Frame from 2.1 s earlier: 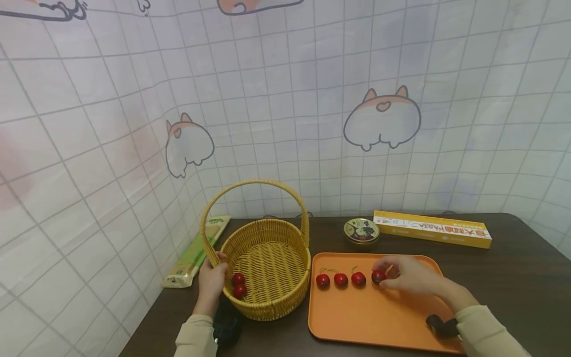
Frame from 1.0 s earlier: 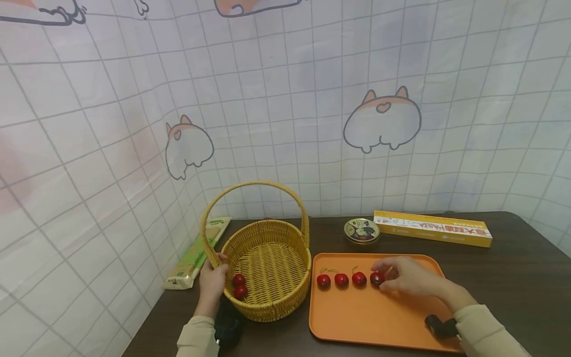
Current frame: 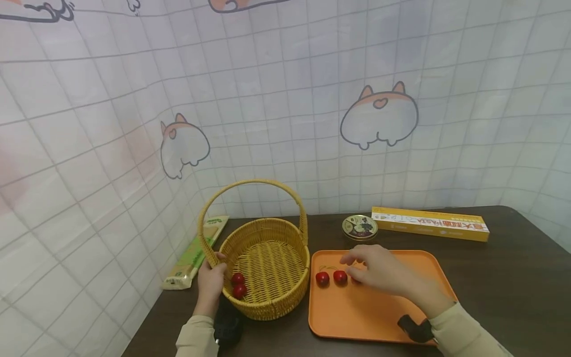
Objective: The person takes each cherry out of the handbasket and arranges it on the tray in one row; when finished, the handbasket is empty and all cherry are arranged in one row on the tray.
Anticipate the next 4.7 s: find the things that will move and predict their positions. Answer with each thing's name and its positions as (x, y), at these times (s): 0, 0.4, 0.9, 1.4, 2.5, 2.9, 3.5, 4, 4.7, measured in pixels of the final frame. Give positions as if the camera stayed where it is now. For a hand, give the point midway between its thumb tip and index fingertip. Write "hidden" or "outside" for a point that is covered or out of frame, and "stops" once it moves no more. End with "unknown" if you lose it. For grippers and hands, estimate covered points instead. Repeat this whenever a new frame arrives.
red cherry: (239, 292) (239, 292) (239, 292) (239, 292) (245, 297) (247, 296) (257, 269) (286, 257) (337, 267)
right hand: (340, 263) (289, 256) (252, 282) (243, 291) (245, 294) (246, 293) (251, 268) (280, 256) (328, 264)

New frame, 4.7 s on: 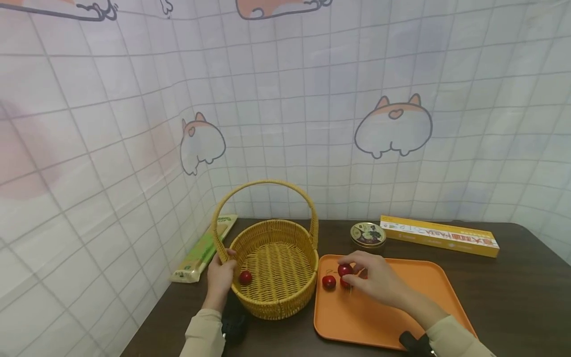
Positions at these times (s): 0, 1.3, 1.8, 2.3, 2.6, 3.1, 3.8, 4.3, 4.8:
red cherry: (345, 270) (403, 272) (403, 282) stops
right hand: (337, 267) (393, 268) (394, 279) (391, 279) (391, 280) (394, 267) (337, 263) (290, 264) (265, 277)

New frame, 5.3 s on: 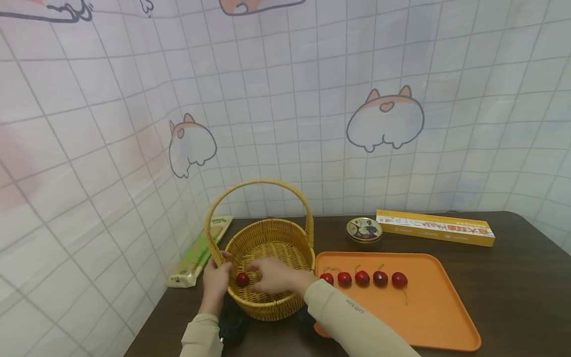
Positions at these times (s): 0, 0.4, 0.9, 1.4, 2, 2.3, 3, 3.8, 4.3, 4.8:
red cherry: (242, 280) (242, 280) (243, 289) (245, 292) (251, 286) (257, 275) (280, 262) (331, 254) (371, 255) (399, 261)
right hand: (249, 275) (247, 280) (246, 280) (245, 291) (249, 285) (253, 274) (277, 260) (325, 252) (364, 254) (391, 258)

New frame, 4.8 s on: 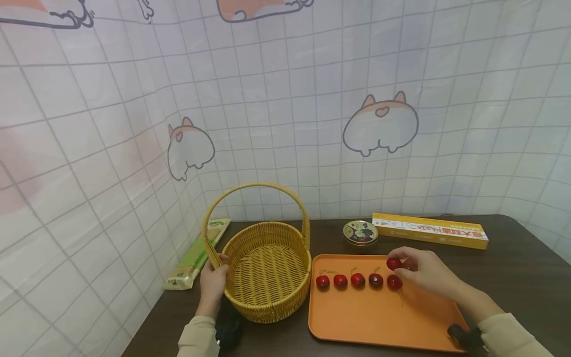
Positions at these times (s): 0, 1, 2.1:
red cherry: (393, 263) (411, 275) (415, 286)
right hand: (386, 260) (403, 275) (406, 272)

